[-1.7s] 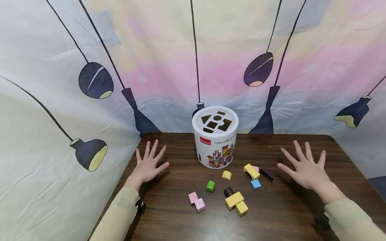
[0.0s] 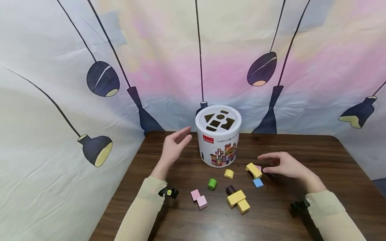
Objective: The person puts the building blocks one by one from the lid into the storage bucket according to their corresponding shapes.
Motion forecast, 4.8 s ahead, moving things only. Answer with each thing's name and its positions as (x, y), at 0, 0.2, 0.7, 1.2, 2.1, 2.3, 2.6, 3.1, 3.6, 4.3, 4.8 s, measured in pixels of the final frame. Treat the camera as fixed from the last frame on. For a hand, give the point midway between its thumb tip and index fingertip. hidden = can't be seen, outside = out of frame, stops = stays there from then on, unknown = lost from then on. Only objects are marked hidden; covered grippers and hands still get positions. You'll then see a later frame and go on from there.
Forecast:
left hand: (186, 133) (188, 126) (195, 121) stops
right hand: (257, 165) (259, 165) (263, 171) (264, 172) (268, 173) (269, 172) (270, 172) (266, 172) (265, 174) (265, 173) (269, 172)

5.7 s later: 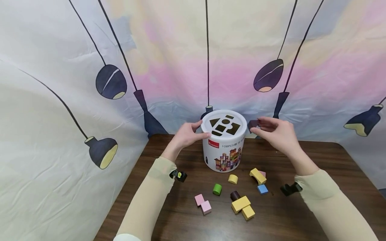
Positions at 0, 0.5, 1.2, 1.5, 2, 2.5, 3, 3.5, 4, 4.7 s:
dark brown triangular block: (253, 125) (226, 119) (215, 118) (214, 118) (214, 119) (214, 120) (214, 120) (215, 120) hidden hidden
right hand: (251, 124) (223, 118) (210, 116) (209, 116) (209, 118) (209, 119) (209, 120) (209, 119) (210, 119) (227, 113)

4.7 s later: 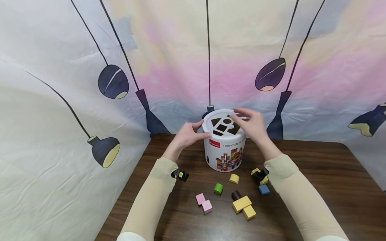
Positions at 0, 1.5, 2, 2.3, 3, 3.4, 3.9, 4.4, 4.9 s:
yellow arch block: (258, 174) (259, 176) (259, 176) (259, 174) (259, 167) (260, 162) (258, 161) (258, 156) (258, 144)
right hand: (228, 112) (254, 177) (253, 177) (253, 175) (253, 165) (255, 160) (255, 160) (254, 156) (257, 143)

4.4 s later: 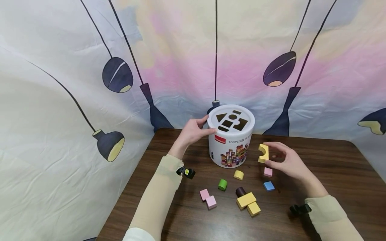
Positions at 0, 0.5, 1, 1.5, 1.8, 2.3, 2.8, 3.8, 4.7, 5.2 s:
yellow arch block: (264, 153) (266, 141) (260, 130) (249, 123) (246, 121) (244, 119) (241, 121) hidden hidden hidden
right hand: (260, 153) (263, 140) (259, 130) (246, 122) (243, 119) (239, 118) stops

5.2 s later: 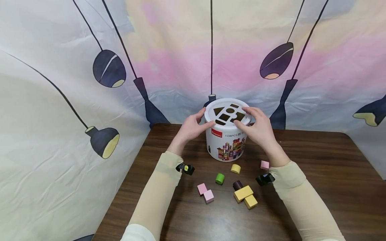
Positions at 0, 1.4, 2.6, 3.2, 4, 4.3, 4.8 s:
flat pink square block: (265, 165) (265, 165) (265, 164) (266, 165) (269, 164) (270, 163) (270, 158)
right hand: (235, 115) (261, 158) (260, 165) (261, 165) (263, 164) (264, 163) (266, 157)

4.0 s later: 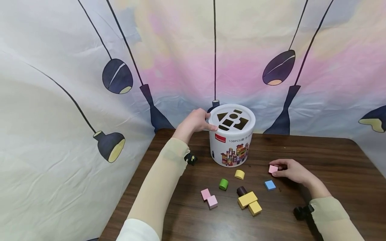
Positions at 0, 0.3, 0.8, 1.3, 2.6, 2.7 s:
flat pink square block: (273, 169) (274, 168) (274, 164) (271, 149) (243, 107) (242, 106)
right hand: (267, 170) (268, 169) (270, 163) (267, 147) (238, 105) (237, 105)

